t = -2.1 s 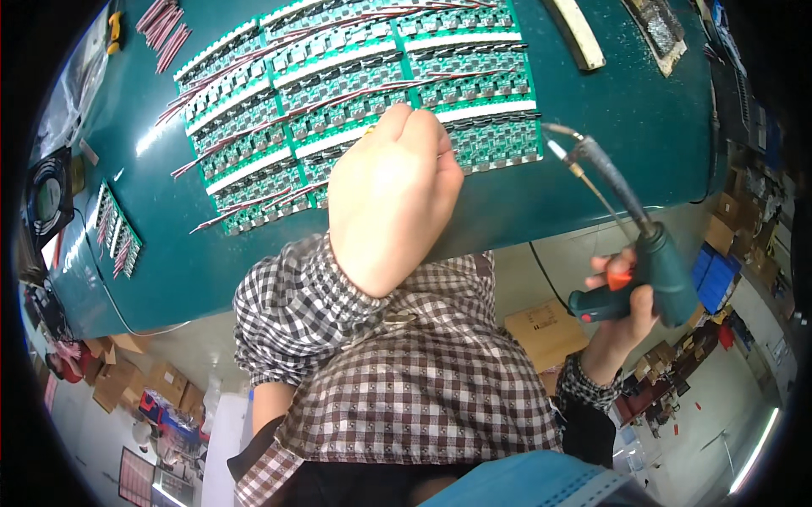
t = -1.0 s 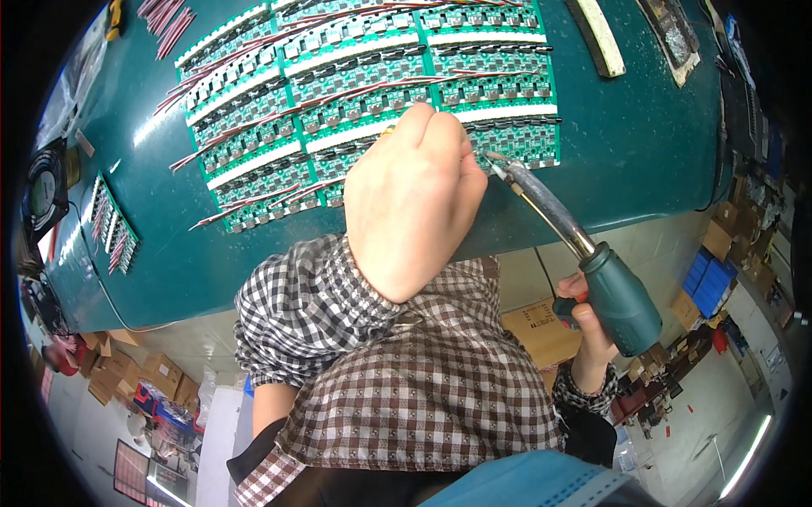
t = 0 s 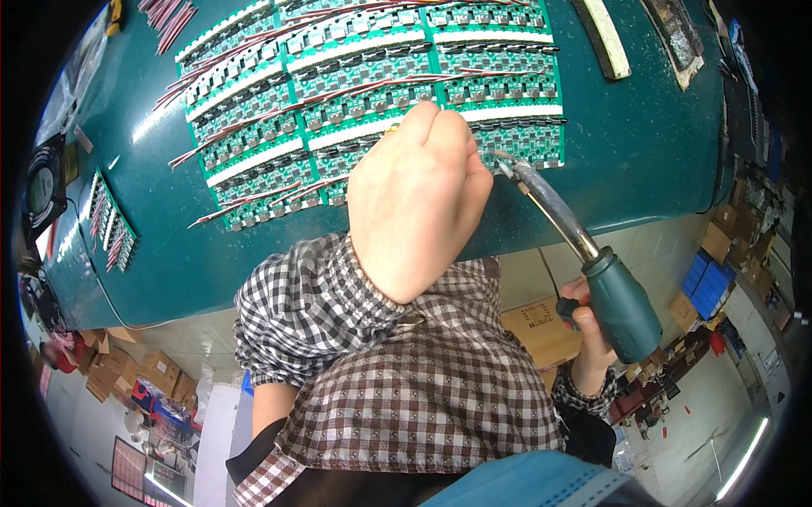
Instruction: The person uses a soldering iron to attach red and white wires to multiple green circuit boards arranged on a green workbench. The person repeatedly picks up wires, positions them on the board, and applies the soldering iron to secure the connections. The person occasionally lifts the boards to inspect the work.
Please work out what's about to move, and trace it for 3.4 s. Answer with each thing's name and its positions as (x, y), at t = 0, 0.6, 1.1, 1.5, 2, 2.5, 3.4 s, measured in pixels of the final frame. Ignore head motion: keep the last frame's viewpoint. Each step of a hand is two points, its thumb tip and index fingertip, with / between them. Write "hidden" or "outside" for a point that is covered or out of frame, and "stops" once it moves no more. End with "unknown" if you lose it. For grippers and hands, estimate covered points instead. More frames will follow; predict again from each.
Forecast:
right hand: (558, 314)/(580, 276) (573, 312)/(594, 262) (559, 315)/(583, 273) stops

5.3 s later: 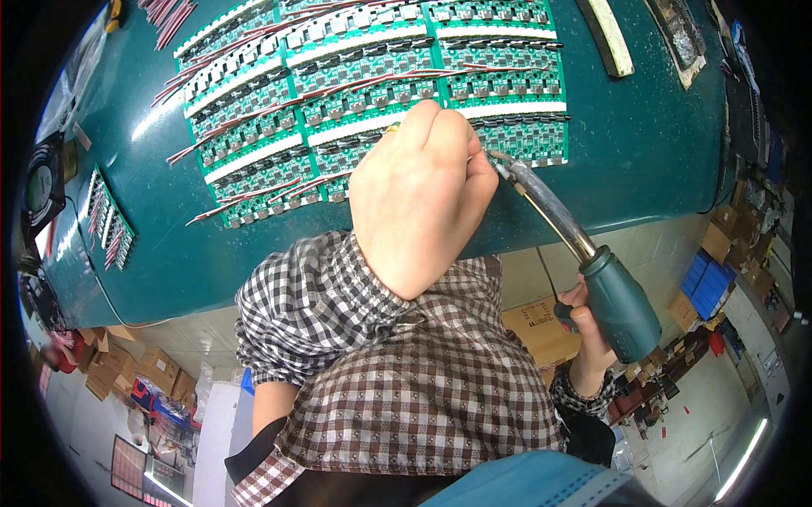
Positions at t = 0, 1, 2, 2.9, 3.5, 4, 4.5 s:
green soldering gun: (605, 273) (693, 229) (693, 244) (611, 270) (602, 270) stops
short red and white wire: hidden (443, 161) (454, 159) (462, 160) stops
left hand: (468, 158)/(464, 152) (445, 158)/(439, 154) (454, 156)/(451, 153) (461, 157)/(459, 151) stops
right hand: (559, 311)/(583, 276) (693, 250)/(677, 218) (697, 271)/(669, 245) (575, 309)/(587, 269) (556, 312)/(580, 271) (555, 314)/(581, 274) (554, 315)/(579, 277)

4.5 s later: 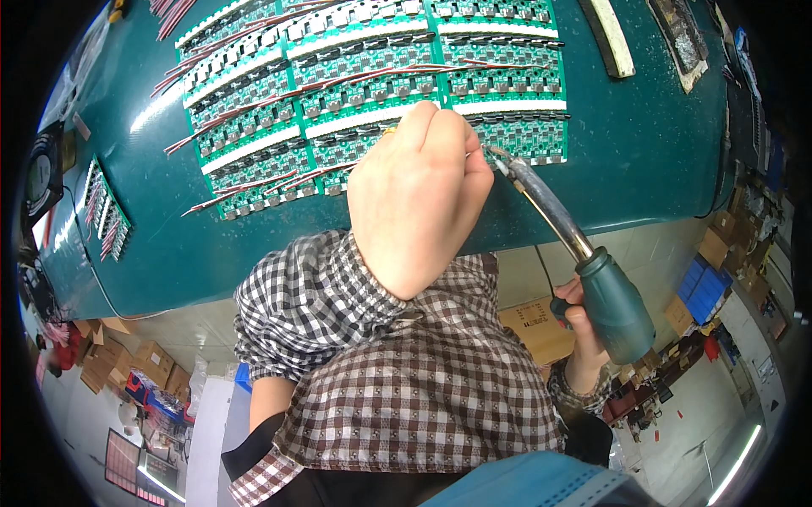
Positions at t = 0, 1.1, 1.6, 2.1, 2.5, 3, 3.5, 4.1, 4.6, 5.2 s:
green soldering gun: (601, 274) (653, 255) (680, 137) (636, 93) (661, 125) (661, 131) (647, 124) (656, 145) (641, 241) (629, 237)
short red and white wire: (468, 155) (471, 156) (464, 150) (464, 150) (464, 150) (441, 150) (442, 150) (444, 152) hidden hidden
left hand: (465, 153)/(461, 147) (465, 154)/(461, 148) (418, 154)/(426, 101) (414, 137)/(451, 79) (406, 181)/(449, 150) (421, 193)/(460, 158) (423, 198)/(458, 162) (432, 210)/(470, 173) (512, 113)/(514, 91) (462, 91)/(486, 84)
right hand: (551, 314)/(577, 277) (641, 294)/(624, 247) (694, 171)/(648, 126) (656, 135)/(599, 93) (675, 160)/(627, 115) (675, 180)/(632, 127) (660, 168)/(612, 132) (665, 189)/(619, 138) (632, 290)/(595, 225) (612, 283)/(584, 218)

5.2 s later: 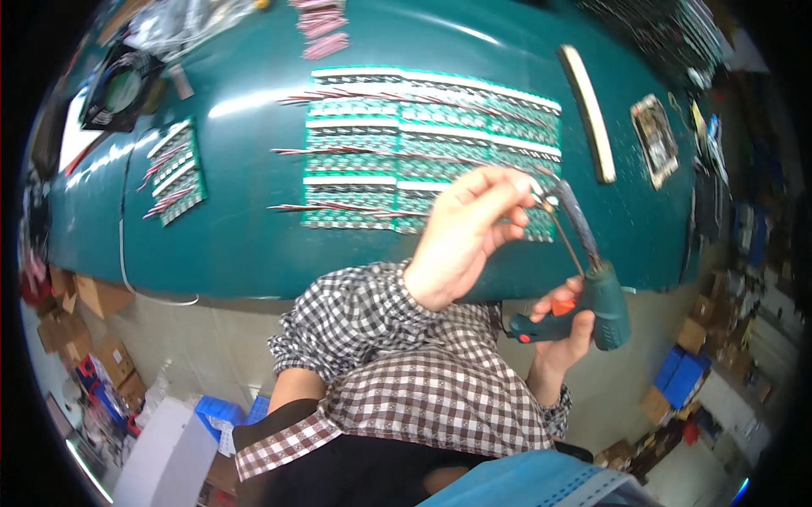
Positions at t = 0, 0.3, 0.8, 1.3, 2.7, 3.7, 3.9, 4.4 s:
green soldering gun: (601, 286) (640, 266) (644, 265) (627, 210) (618, 245) (660, 300) (654, 302) (633, 302)
short red and white wire: hidden hidden (365, 46) (558, 225) (552, 241) (479, 221) (470, 211) (490, 222)
left hand: (513, 181)/(523, 180) (363, 63)/(363, 52) (360, 45)/(348, 41) (549, 233)/(549, 219) (542, 248)/(538, 240) (493, 225)/(488, 221) (482, 213)/(478, 210) (493, 221)/(492, 217)
right hand: (590, 316)/(570, 278) (636, 293)/(614, 260) (638, 292)/(620, 261) (570, 244)/(594, 207) (577, 255)/(593, 235) (660, 313)/(644, 292) (653, 316)/(636, 293) (628, 324)/(612, 298)

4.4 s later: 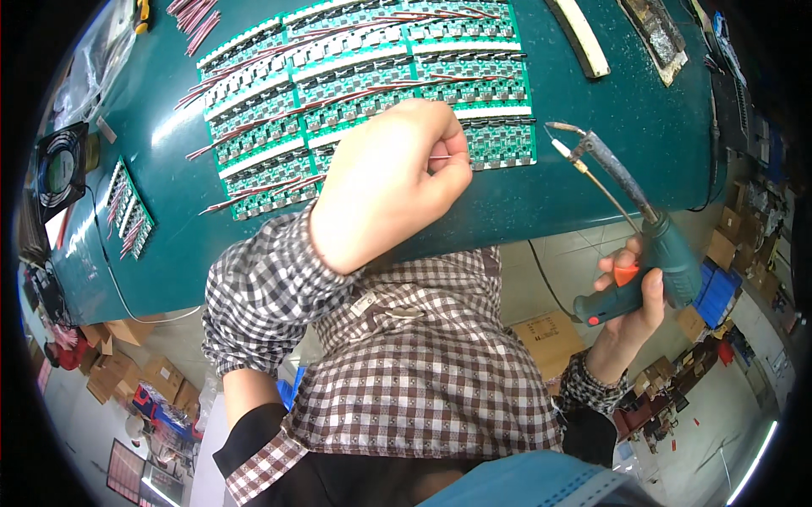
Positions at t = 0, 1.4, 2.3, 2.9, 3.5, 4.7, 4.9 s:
green soldering gun: (662, 241) (624, 251) (611, 249) stops
short red and white wire: (443, 157) (457, 149) stops
right hand: (657, 272)/(635, 233) (605, 287)/(598, 249) (586, 287)/(587, 247) (578, 286)/(583, 249) (581, 288)/(586, 250) (577, 292)/(583, 252) (575, 292)/(583, 253)

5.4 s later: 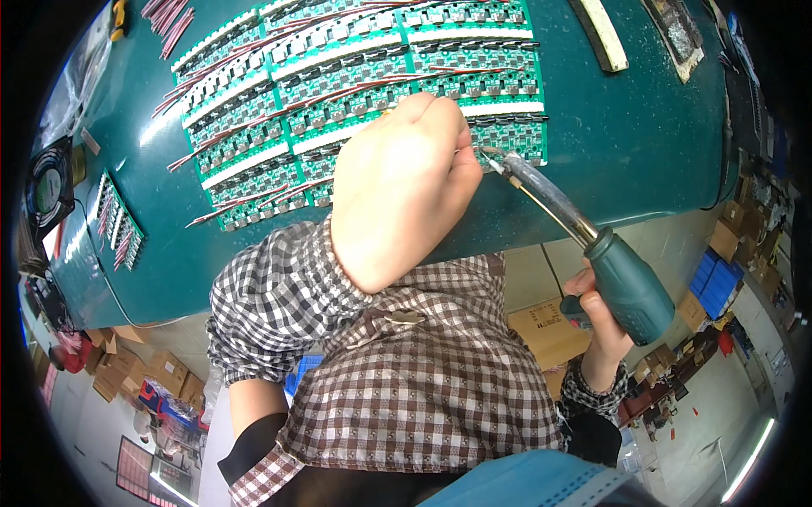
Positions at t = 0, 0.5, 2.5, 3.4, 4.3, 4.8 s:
green soldering gun: (613, 259) (619, 259) (612, 258) (612, 259) (613, 261) (632, 257)
right hand: (580, 297)/(590, 254) (586, 297)/(595, 255) (580, 297)/(587, 255) (581, 295)/(592, 253) (583, 295)/(595, 253) (603, 297)/(607, 252)

